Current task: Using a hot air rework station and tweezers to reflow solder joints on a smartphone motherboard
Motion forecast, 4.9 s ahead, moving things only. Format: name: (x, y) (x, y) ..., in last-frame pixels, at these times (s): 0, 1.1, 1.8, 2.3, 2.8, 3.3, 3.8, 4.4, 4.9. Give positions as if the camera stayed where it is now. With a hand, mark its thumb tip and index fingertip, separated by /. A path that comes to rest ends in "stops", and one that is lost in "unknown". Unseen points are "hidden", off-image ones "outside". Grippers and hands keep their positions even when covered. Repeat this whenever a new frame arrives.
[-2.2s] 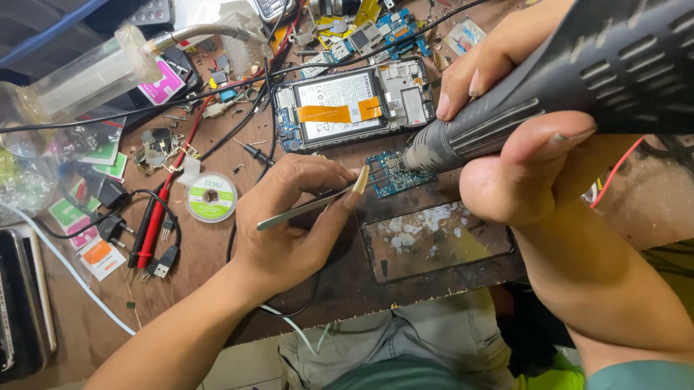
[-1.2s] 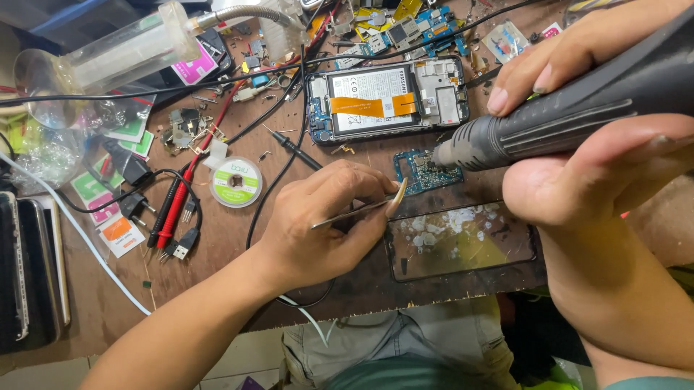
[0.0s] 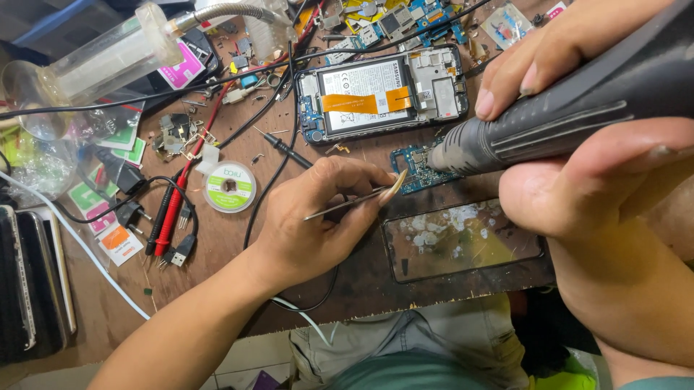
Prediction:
black hot air gun handpiece: (575, 108) (578, 110) (585, 109) (588, 107) (578, 98) (567, 101) (566, 102) (566, 104) (619, 89)
left hand: (382, 196)/(376, 180) (384, 194)/(375, 182) (380, 190)/(370, 182) (382, 202)/(373, 204) (383, 201)/(373, 200) (379, 197)/(373, 194) (380, 197)/(377, 191) (382, 198)/(377, 192) (381, 187)/(365, 184)
right hand: (659, 131)/(541, 82) (649, 160)/(523, 88) (649, 164)/(526, 86) (662, 154)/(523, 88) (666, 128)/(535, 86) (658, 128)/(535, 86) (662, 134)/(533, 82) (667, 147)/(531, 84) (654, 121)/(557, 81)

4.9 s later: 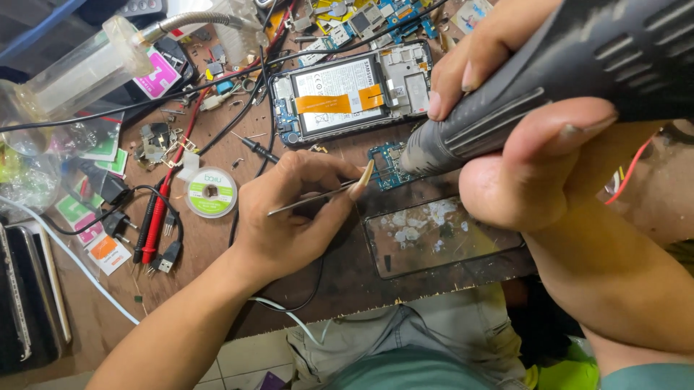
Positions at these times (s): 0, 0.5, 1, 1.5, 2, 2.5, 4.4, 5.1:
black hot air gun handpiece: (548, 81) (575, 65) (568, 64) (537, 83) (524, 84) (508, 95) (502, 101) (503, 100)
metal tweezers: (316, 198) (317, 199) (323, 203) (324, 206) (325, 216) (326, 212) (333, 209) (333, 208)
left hand: (356, 187)/(339, 184) (358, 187)/(342, 181) (361, 193)/(345, 193) (352, 195)/(342, 197) (355, 201)/(345, 208) (357, 197)/(349, 197) (358, 196)/(357, 189) (360, 196)/(357, 191)
right hand: (561, 112)/(503, 75) (545, 110)/(555, 43) (554, 110)/(503, 72) (555, 113)/(478, 80) (548, 113)/(478, 73) (561, 109)/(500, 96) (567, 124)/(506, 97) (574, 121)/(509, 96)

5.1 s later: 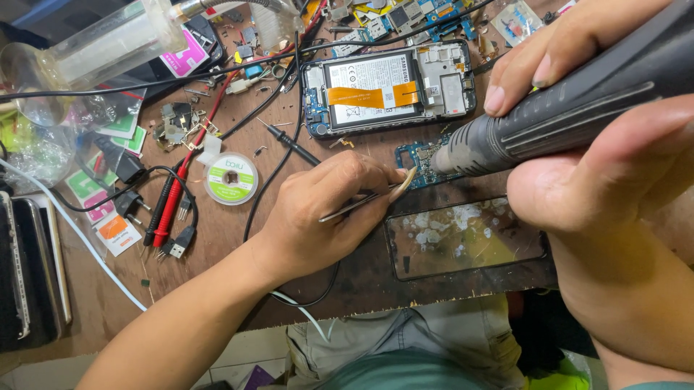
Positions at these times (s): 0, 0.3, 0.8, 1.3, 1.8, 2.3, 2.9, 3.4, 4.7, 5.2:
right hand: (686, 124)/(574, 97) (682, 126)/(574, 96) (679, 121)/(571, 94) (683, 120)/(574, 90) (675, 127)/(571, 93) (682, 125)/(574, 92) (677, 124)/(569, 87) (679, 126)/(570, 89) (672, 126)/(563, 87) (672, 126)/(568, 85)

